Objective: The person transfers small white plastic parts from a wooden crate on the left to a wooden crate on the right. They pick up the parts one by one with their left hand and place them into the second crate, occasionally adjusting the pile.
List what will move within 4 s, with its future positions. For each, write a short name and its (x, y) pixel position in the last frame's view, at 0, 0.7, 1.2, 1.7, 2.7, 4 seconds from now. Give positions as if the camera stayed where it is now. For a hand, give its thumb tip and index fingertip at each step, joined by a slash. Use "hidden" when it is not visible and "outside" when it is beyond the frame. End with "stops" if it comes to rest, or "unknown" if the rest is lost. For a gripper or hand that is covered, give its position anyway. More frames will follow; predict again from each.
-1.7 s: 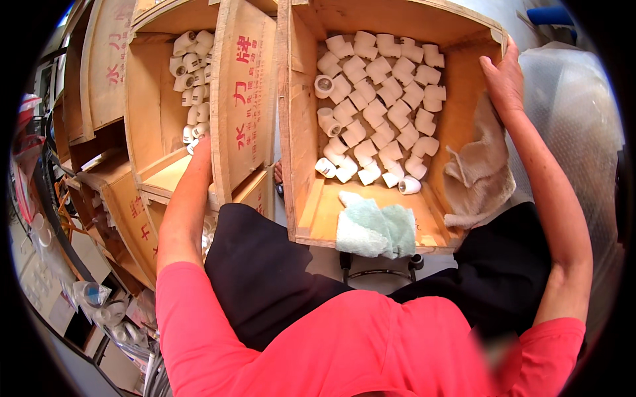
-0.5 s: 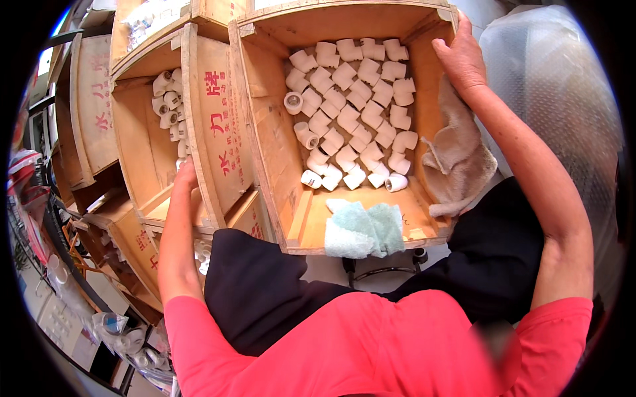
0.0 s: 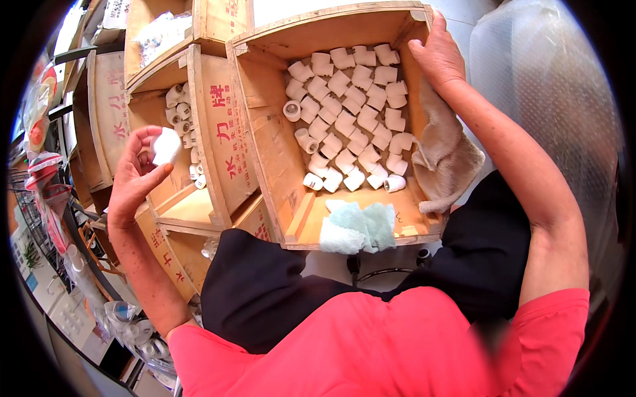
white plastic elbow fitting: (166, 146) (405, 125) (401, 122) stops
left hand: (172, 165)/(162, 129) (403, 138)/(403, 109) (397, 131)/(391, 113) (399, 129)/(392, 111) (193, 142)/(193, 139) (209, 154)/(205, 151)

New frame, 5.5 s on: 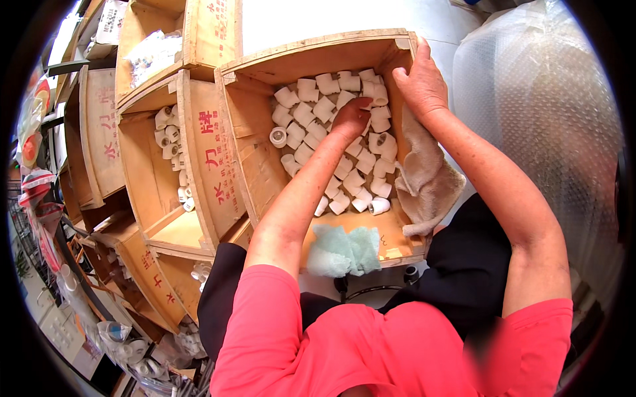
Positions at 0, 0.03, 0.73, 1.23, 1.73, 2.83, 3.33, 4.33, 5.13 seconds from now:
left hand: (368, 115)/(369, 101) (368, 115)/(369, 101) (250, 121)/(227, 88) (258, 122)/(227, 92) stops

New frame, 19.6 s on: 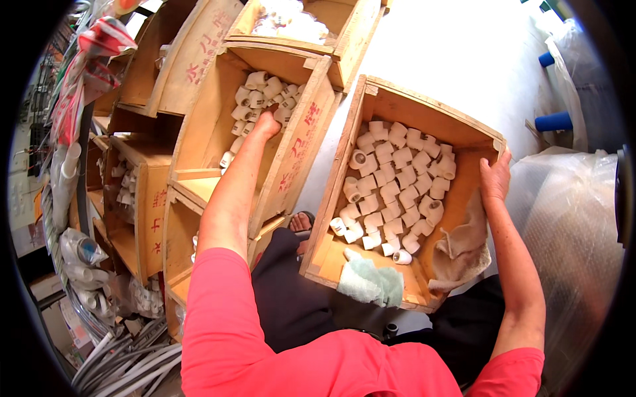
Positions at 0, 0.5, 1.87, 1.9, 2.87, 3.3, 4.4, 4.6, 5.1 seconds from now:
white plastic elbow fitting: (281, 115) (280, 118) (388, 130) (386, 129) (367, 134) stops
white plastic elbow fitting: (240, 160) (240, 160) (240, 160) (240, 160) (240, 160) (240, 160) (248, 157) (249, 146) (322, 120)
left hand: (282, 121)/(279, 104) (288, 123)/(282, 111) (366, 150)/(385, 135) (365, 149)/(382, 135) (382, 113)/(384, 114) (240, 117)/(238, 117) (252, 158)/(239, 156) (248, 147)/(236, 147) (304, 117)/(305, 105)

